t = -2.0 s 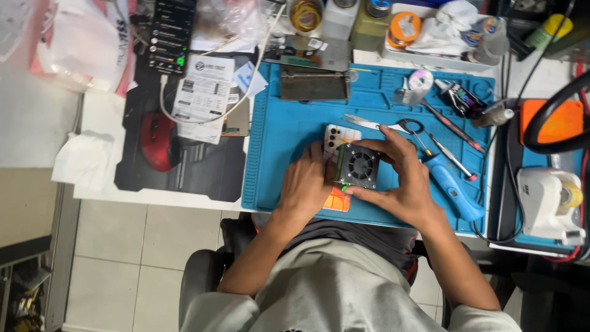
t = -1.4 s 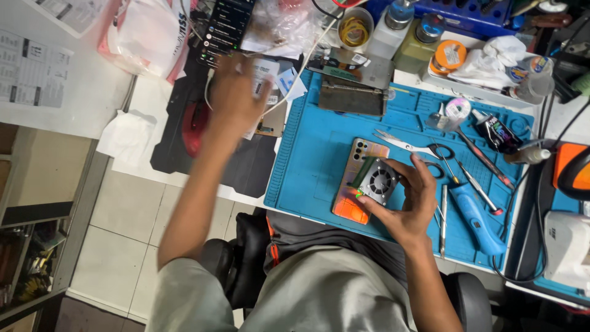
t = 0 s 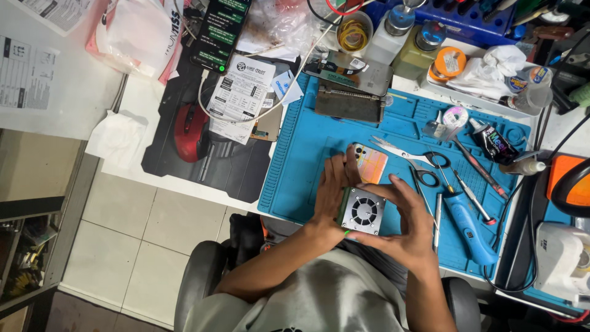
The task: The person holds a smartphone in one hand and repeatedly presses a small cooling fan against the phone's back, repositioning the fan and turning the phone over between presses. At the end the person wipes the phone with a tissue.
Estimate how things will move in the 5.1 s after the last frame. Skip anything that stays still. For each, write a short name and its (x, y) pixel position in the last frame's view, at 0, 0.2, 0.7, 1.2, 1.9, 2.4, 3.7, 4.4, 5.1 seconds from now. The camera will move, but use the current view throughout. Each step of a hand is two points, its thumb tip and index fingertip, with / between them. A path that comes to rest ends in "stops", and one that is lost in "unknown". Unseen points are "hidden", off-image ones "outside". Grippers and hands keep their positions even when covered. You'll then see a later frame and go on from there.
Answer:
iridescent smartphone: (361, 183) (368, 175) (373, 176) (367, 171) (358, 163) (358, 173) (358, 183) (360, 177) (363, 186)
small black and green cooling fan: (362, 211) (386, 192) (393, 201) (407, 223) (397, 225) (414, 200) (368, 217) (352, 243) (374, 225)
left hand: (371, 191)/(348, 146) (371, 186)/(348, 142) (371, 201)/(360, 147) (356, 160)/(366, 141) (331, 142)/(374, 133) (335, 151)/(382, 152) (346, 159)/(385, 165) (340, 155)/(384, 166) (348, 165)/(386, 173)
right hand: (352, 232)/(399, 173) (364, 216)/(423, 167) (372, 223)/(443, 174) (386, 252)/(480, 198) (377, 253)/(465, 199) (384, 235)/(473, 187) (359, 245)/(414, 188) (352, 264)/(384, 207) (364, 254)/(411, 191)

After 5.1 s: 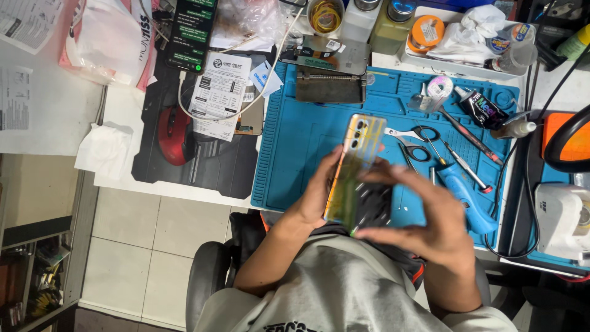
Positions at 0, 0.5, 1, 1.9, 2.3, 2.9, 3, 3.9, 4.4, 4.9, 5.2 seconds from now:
iridescent smartphone: (354, 169) (355, 166) (354, 167) (356, 179) (350, 167) (354, 171) (353, 175) (357, 181) (351, 168) (350, 162) (358, 180)
small black and green cooling fan: (367, 206) (360, 219) (369, 204) (391, 168) (366, 207) (375, 183) (403, 160) (408, 161) (357, 203) (354, 217) (406, 168)
left hand: (339, 150)/(379, 154) (338, 148)/(381, 151) (338, 148)/(379, 151) (345, 156)/(380, 164) (333, 149)/(375, 151) (334, 149)/(375, 151) (330, 153)/(375, 155) (349, 161)/(386, 162) (332, 149)/(376, 154) (329, 145)/(377, 148) (348, 158)/(386, 162)
right hand: (362, 236)/(399, 167) (357, 247)/(392, 176) (363, 237)/(404, 162) (368, 211)/(428, 145) (359, 242)/(399, 164) (359, 216)/(412, 147) (373, 193)/(452, 133) (382, 195)/(469, 132) (354, 233)/(386, 163) (351, 243)/(383, 169) (376, 203)/(458, 137)

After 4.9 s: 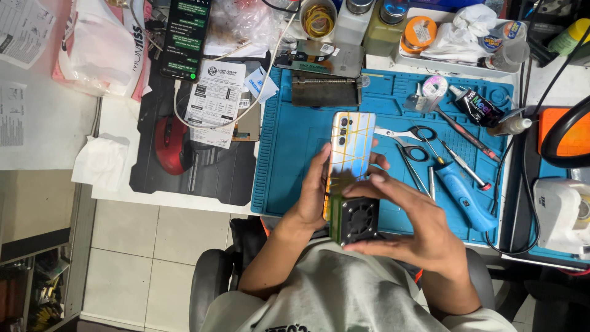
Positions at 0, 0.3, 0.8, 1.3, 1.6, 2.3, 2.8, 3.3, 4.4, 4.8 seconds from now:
iridescent smartphone: (348, 164) (357, 182) (354, 181) (355, 175) (360, 176) (354, 166) (341, 167) (353, 185) (347, 186) (339, 174)
small black and green cooling fan: (355, 220) (404, 170) (400, 167) (376, 188) (363, 204) (344, 231) (384, 179) (393, 161) (389, 164) (348, 194)
left hand: (327, 148)/(375, 150) (346, 160)/(384, 163) (342, 158)/(379, 161) (337, 154)/(379, 155) (342, 156)/(387, 170) (332, 149)/(380, 155) (317, 145)/(360, 143) (342, 160)/(384, 165) (333, 160)/(377, 168) (317, 150)/(370, 159)
right hand: (353, 246)/(382, 171) (376, 205)/(455, 137) (373, 207)/(443, 140) (365, 226)/(412, 149) (362, 236)/(397, 160) (344, 256)/(358, 181) (364, 211)/(421, 141) (358, 200)/(425, 138) (364, 197)/(433, 130) (339, 222)/(381, 145)

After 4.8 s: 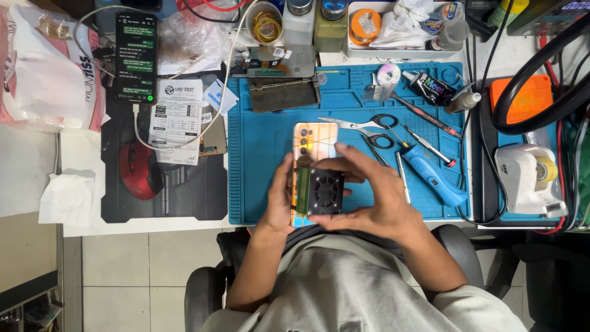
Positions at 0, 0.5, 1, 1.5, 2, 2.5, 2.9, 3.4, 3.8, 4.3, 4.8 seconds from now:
iridescent smartphone: (313, 172) (294, 163) (294, 169) (308, 162) (329, 160) (318, 157) (311, 150) (310, 145) (287, 132) (254, 134) (286, 143)
small black and green cooling fan: (320, 192) (364, 88) (346, 83) (342, 86) stops
yellow rubber band: hidden hidden hidden hidden hidden (331, 201) (326, 193) (322, 187) (325, 186) hidden hidden
left hand: (288, 153)/(340, 153) (263, 145)/(316, 134) (264, 150)/(319, 141) (273, 144)/(337, 136) (323, 149)/(324, 133) (332, 156)/(315, 136) (319, 147)/(303, 131) (303, 137)/(293, 116) (298, 125)/(279, 105) (260, 129)/(249, 111) (293, 137)/(289, 118)
right hand: (318, 220)/(343, 139) (356, 110)/(377, 27) (349, 101)/(353, 29) (351, 102)/(362, 41) (350, 208)/(353, 193) (350, 194)/(349, 189) (348, 190)/(346, 180) (345, 185)/(342, 177) (351, 192)/(338, 184) (327, 160)/(318, 150) (319, 160)/(312, 153)

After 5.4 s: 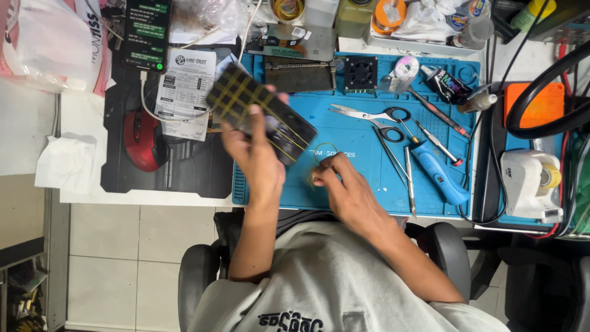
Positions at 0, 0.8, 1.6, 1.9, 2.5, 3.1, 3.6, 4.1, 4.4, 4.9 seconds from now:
iridescent smartphone: (261, 114) (301, 138) (243, 117) (281, 140) (314, 167) (292, 162) (298, 183) (292, 177) (279, 132) (276, 122)
yellow rubber band: hidden (307, 138) (333, 173) hidden hidden hidden hidden hidden hidden hidden
yellow rubber band: hidden hidden hidden (275, 113) (329, 121) hidden hidden hidden hidden hidden
yellow rubber band: hidden hidden hidden hidden hidden (302, 162) (303, 188) (315, 185) (326, 143) hidden
left hand: (253, 103)/(244, 87) (290, 120)/(304, 110) (216, 108)/(230, 87) (279, 125)/(284, 107) (320, 164)/(318, 142) (295, 143)/(304, 129) (313, 171)/(320, 158) (296, 163)/(302, 146) (268, 120)/(271, 100) (234, 123)/(238, 82)
right hand: (331, 183)/(319, 174) (327, 140)/(323, 132) (335, 168)/(332, 162) (335, 139)/(332, 129) (354, 113)/(350, 105) (329, 137)/(324, 123) (337, 165)/(322, 153) (346, 175)/(341, 165) (343, 171)/(336, 159) (322, 160)/(325, 151)

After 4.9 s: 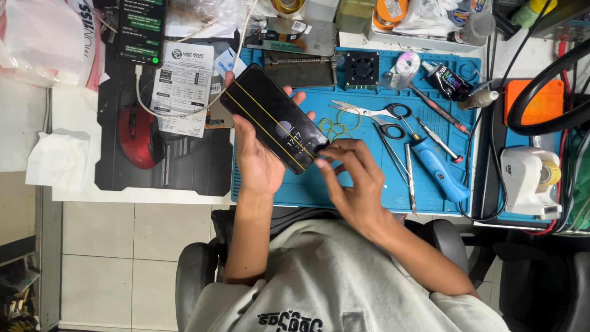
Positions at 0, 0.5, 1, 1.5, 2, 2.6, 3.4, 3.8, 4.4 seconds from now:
iridescent smartphone: (275, 118) (280, 124) (312, 160) (278, 128) (276, 132) (314, 173) (286, 143) (295, 125) (301, 133)
yellow rubber band: (275, 121) (283, 124) (354, 108) hidden hidden hidden hidden hidden hidden
yellow rubber band: (265, 130) (274, 138) (298, 162) (271, 139) (272, 147) (349, 109) hidden hidden hidden
left hand: (233, 119)/(236, 78) (250, 130)/(264, 90) (285, 136)/(320, 119) (233, 128)/(267, 90) (234, 150)/(252, 101) (272, 145)/(310, 118) (245, 115)/(278, 96) (278, 131)/(264, 100) (268, 120)/(320, 101)
right hand: (322, 157)/(325, 148) (330, 149)/(332, 143) (371, 114)/(373, 111) (320, 163)/(322, 155) (317, 168)/(319, 162) (368, 119)/(366, 118) (309, 165)/(310, 138) (303, 165)/(310, 135) (361, 169)/(358, 173)

